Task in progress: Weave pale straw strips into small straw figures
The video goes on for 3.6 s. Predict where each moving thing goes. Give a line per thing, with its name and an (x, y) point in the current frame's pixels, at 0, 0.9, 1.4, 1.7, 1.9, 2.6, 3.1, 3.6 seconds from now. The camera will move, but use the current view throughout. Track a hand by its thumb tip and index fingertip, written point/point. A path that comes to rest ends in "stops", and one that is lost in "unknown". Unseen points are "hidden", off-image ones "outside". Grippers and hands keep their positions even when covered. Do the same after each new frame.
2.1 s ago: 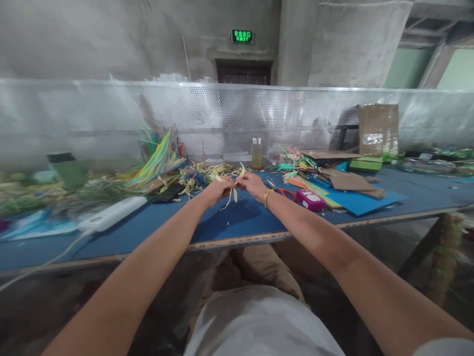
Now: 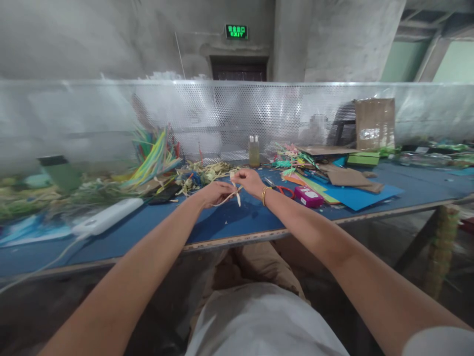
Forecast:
pale woven straw figure with loose strip ends: (236, 187) (232, 176) (230, 176) (229, 176) (228, 177) (233, 177) (234, 178) (233, 181)
right hand: (230, 179)/(235, 183) (238, 168)/(243, 169) (232, 178)/(235, 181) (232, 176)/(234, 181) (233, 176)/(234, 180) (237, 170)/(237, 178) (235, 175)/(236, 177) (234, 178)/(238, 180)

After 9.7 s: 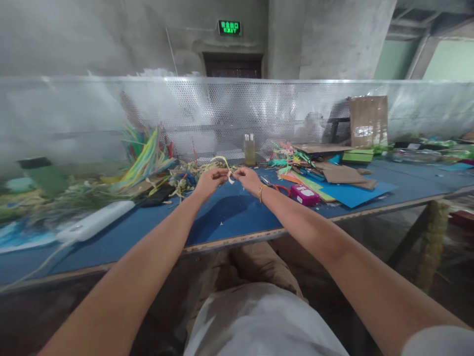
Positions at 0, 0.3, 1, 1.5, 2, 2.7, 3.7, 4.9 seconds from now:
left hand: (230, 178)/(230, 173) (231, 177)/(230, 171) (227, 176)/(227, 172) (227, 175)/(223, 169) (224, 175)/(217, 173) (232, 181)/(232, 174) (227, 176)/(230, 173) (229, 183)/(228, 187)
right hand: (232, 176)/(234, 179) (233, 175)/(233, 177) (229, 179)/(231, 187) (228, 181)/(228, 188) (226, 178)/(228, 182) (234, 178)/(233, 182) (233, 176)/(234, 180) (236, 174)/(234, 177)

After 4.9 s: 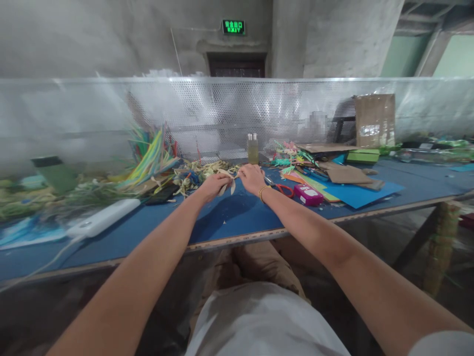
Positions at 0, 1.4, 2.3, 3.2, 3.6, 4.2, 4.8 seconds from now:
left hand: (232, 182)/(231, 186) (233, 177)/(233, 178) (231, 180)/(226, 182) (236, 181)/(232, 184) (236, 185)/(235, 186) (233, 182)/(235, 176) (233, 177)/(231, 179)

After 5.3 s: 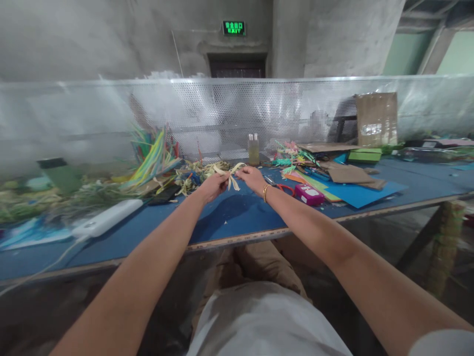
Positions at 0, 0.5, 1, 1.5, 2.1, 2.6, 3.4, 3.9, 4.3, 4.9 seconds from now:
right hand: (236, 172)/(236, 177) (231, 182)/(236, 188) (235, 178)/(238, 185) (233, 180)/(233, 179) (235, 180)/(237, 183) (232, 179)/(236, 180) (235, 174)/(239, 176) stops

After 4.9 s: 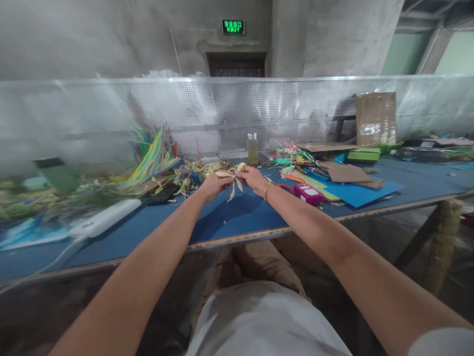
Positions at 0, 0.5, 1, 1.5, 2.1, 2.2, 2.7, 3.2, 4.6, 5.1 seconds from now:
pale woven straw figure with loose strip ends: (235, 176) (234, 176) (235, 176) (229, 174) (229, 174) (229, 174) (224, 173) stops
left hand: (236, 181)/(236, 178) (234, 180)/(234, 178) (236, 179)/(233, 179) (232, 174)/(231, 172) (232, 174)/(234, 173) (232, 174)/(234, 173) (228, 175)/(229, 174) stops

